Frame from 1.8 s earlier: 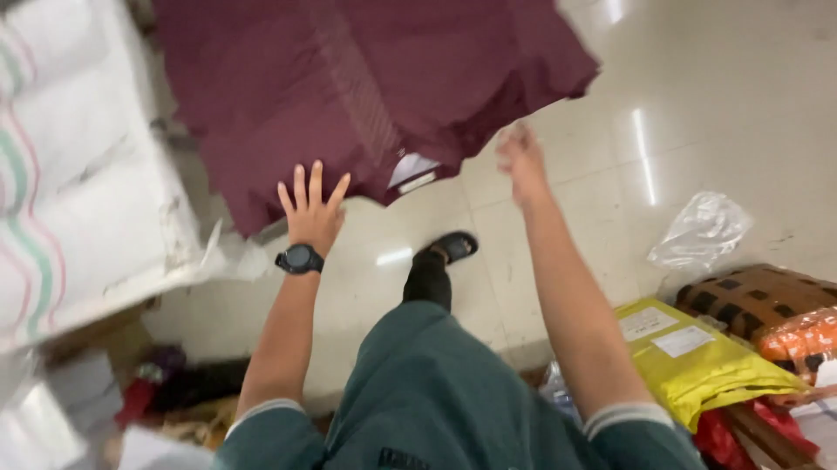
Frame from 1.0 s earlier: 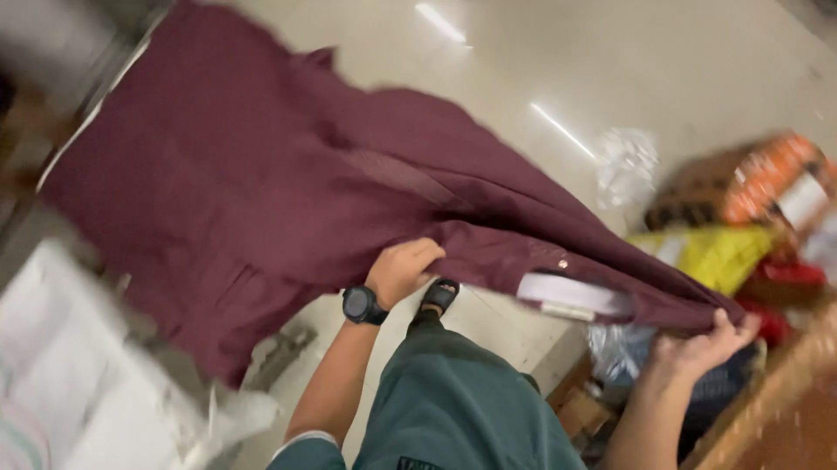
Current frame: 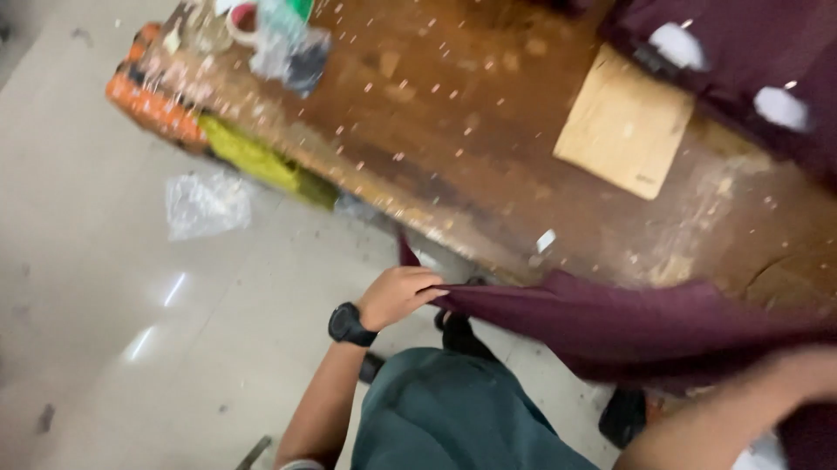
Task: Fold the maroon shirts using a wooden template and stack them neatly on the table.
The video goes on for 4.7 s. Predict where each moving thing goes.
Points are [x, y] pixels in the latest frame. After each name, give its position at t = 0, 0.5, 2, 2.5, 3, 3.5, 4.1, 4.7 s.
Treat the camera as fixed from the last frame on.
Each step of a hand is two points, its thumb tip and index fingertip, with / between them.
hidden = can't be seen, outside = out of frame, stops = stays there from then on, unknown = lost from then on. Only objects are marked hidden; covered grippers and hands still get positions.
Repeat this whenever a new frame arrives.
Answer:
maroon shirt: [641, 329] [545, 180] [492, 176] [501, 185] [499, 179] [502, 165] [532, 162] [532, 162]
wooden folding template: [624, 124] [624, 124] [624, 124] [624, 124] [692, 131] [783, 196] [389, 134] [407, 101]
left hand: [444, 288]/[443, 286] [360, 174]/[347, 161] [558, 134]/[569, 118] [563, 141]/[574, 129] [563, 140]/[575, 128] [419, 137]/[420, 117] [317, 120]/[318, 102] [299, 173]/[299, 164]
right hand: [780, 272]/[792, 262] [511, 117]/[527, 76] [665, 172]/[680, 180] [665, 178]/[678, 189] [718, 205]/[715, 206] [810, 232]/[824, 228] [435, 98]/[442, 81] [577, 339]/[573, 354]

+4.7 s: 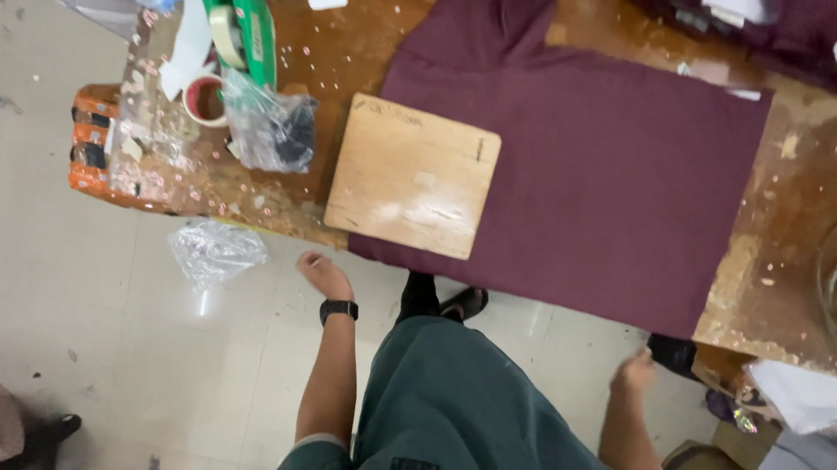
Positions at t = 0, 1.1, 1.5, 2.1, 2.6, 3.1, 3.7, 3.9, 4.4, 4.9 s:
maroon shirt: [569, 176] [567, 181] [562, 175] [551, 176] [556, 188] [537, 210] [527, 210] [503, 207] [507, 201] [501, 192]
left hand: [326, 257]/[323, 247] [415, 168]/[393, 147] [489, 225]/[492, 199] [452, 61]/[442, 45] [431, 87]/[425, 70] [450, 161]/[439, 136] [580, 250]/[602, 236] [623, 255]/[637, 245] [671, 319]/[689, 290] [629, 290]/[623, 272]
right hand: [645, 347]/[639, 356] [664, 283]/[675, 280] [573, 250]/[586, 228] [699, 141]/[716, 117] [731, 172]/[735, 160] [642, 242]/[662, 223] [684, 286]/[697, 264] [693, 275]/[692, 271] [703, 226]/[706, 206] [689, 185]/[688, 174]

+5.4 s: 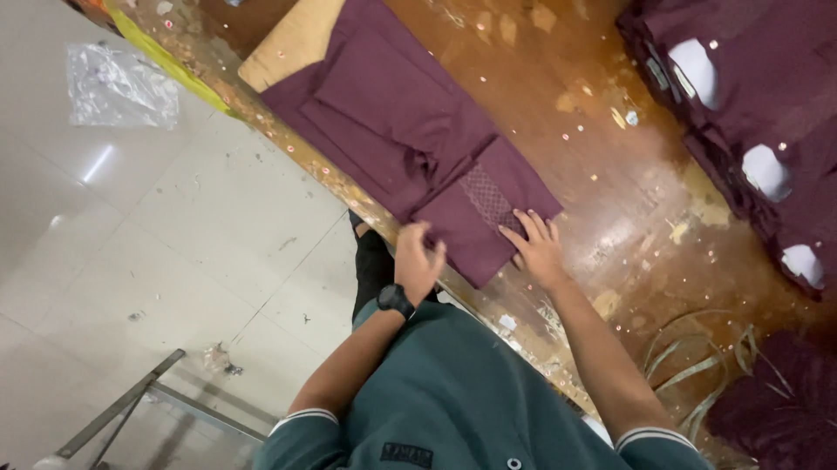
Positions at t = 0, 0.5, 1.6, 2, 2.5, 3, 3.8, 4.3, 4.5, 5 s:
maroon shirt: [412, 150] [372, 108] [361, 106] [374, 106] [374, 121] [374, 104] [371, 101] [439, 212] [500, 240] [696, 234]
wooden folding template: [294, 46] [294, 46] [405, 190] [414, 191] [420, 201] [479, 258] [574, 181] stops
left hand: [444, 243]/[432, 224] [357, 150]/[360, 154] [327, 202]/[333, 186] [337, 184]/[328, 178] [325, 177]/[322, 174] [322, 158]/[320, 161] [329, 162]/[323, 163] [391, 206]/[382, 198] [469, 226]/[466, 212] [688, 197]/[683, 184]
right hand: [520, 251]/[503, 228] [363, 65]/[369, 60] [458, 131]/[444, 112] [453, 125]/[458, 108] [439, 206]/[442, 203] [502, 316]/[500, 319] [440, 100]/[459, 86] [462, 253]/[470, 237] [513, 281]/[518, 264] [720, 265]/[724, 256]

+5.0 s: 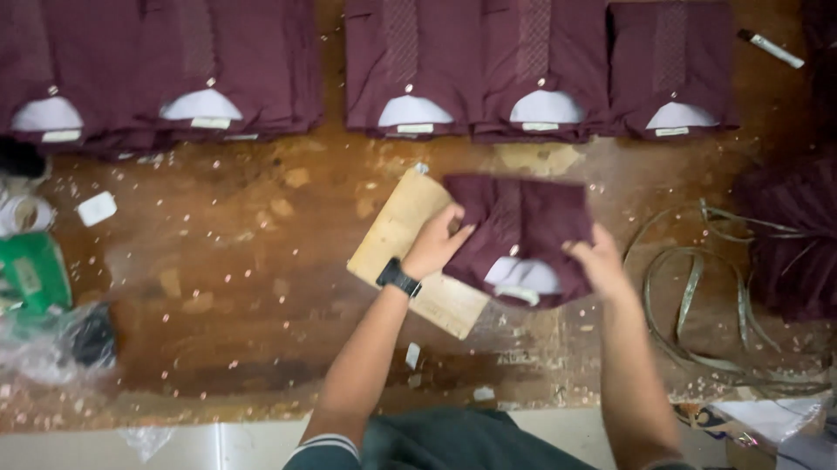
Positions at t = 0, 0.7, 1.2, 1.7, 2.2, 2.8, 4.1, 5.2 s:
maroon shirt: [518, 238] [412, 45] [400, 59] [394, 48] [401, 56] stops
maroon shirt: outside outside outside outside outside outside outside [429, 348]
left hand: [472, 229]/[465, 219] [394, 63]/[386, 51] [370, 86]/[349, 86] [353, 67]/[323, 40] [382, 292]/[371, 273] outside/[354, 456] outside outside
right hand: [558, 247]/[564, 227] [543, 83]/[554, 63] [425, 128]/[422, 94] [465, 76]/[479, 43] [441, 231]/[446, 209] [375, 435]/[363, 416] outside [586, 401]/[580, 395]

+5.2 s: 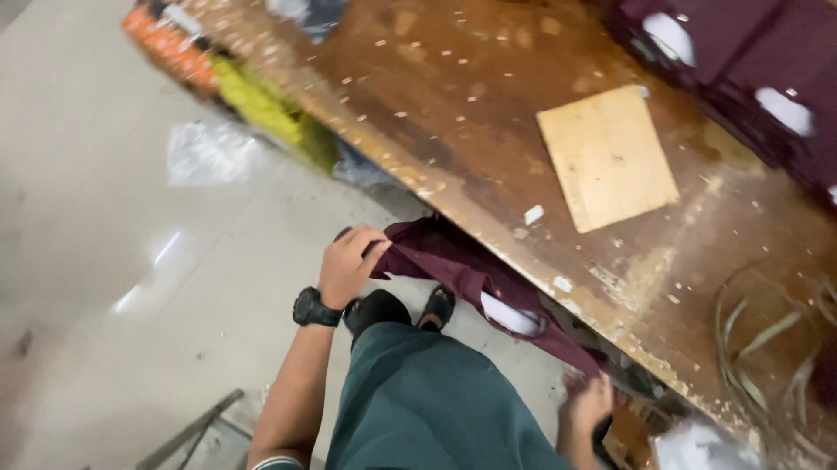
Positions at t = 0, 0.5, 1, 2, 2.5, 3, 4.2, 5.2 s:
wooden folding template: [608, 158] [608, 158] [608, 158] [635, 103] [718, 217] [725, 133] [419, 62] [419, 62]
maroon shirt: [471, 274] [599, 150] [505, 73] [543, 114] [543, 123] [506, 107] [522, 142] [547, 102]
left hand: [386, 244]/[387, 242] [410, 162]/[410, 168] [383, 77]/[387, 61] [558, 165]/[568, 146] [542, 155]/[555, 135] [381, 104]/[376, 85] [342, 173]/[340, 160] [424, 66]/[430, 38]
right hand: [597, 381]/[596, 373] [759, 69]/[758, 65] [513, 130]/[539, 109] [678, 219]/[683, 217] [726, 228]/[718, 228] [825, 179]/[818, 170] [504, 290]/[493, 289] [524, 218]/[541, 211]

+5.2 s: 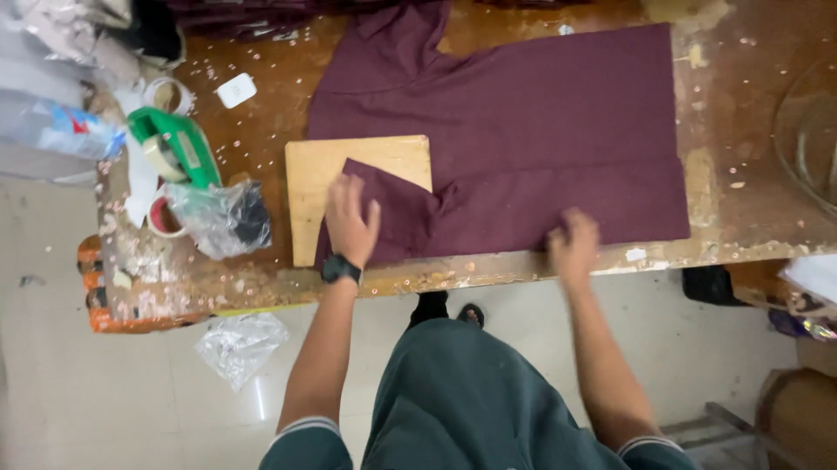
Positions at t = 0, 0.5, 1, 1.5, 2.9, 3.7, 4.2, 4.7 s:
maroon shirt: [510, 150] [501, 147] [511, 141] [496, 188] [488, 195] [454, 204] [444, 205] [376, 215]
left hand: [374, 201]/[359, 177] [430, 204]/[426, 185] [350, 61]/[318, 53] [345, 221]/[339, 219] [604, 227]/[591, 202] [534, 241]/[520, 237] [580, 258]/[548, 232] [357, 263]/[362, 263]
right hand: [556, 230]/[566, 214] [646, 181]/[665, 174] [617, 60]/[611, 27] [670, 195]/[665, 187] [699, 151]/[715, 137] [563, 146]/[551, 125] [577, 192]/[570, 191] [316, 207]/[318, 207]

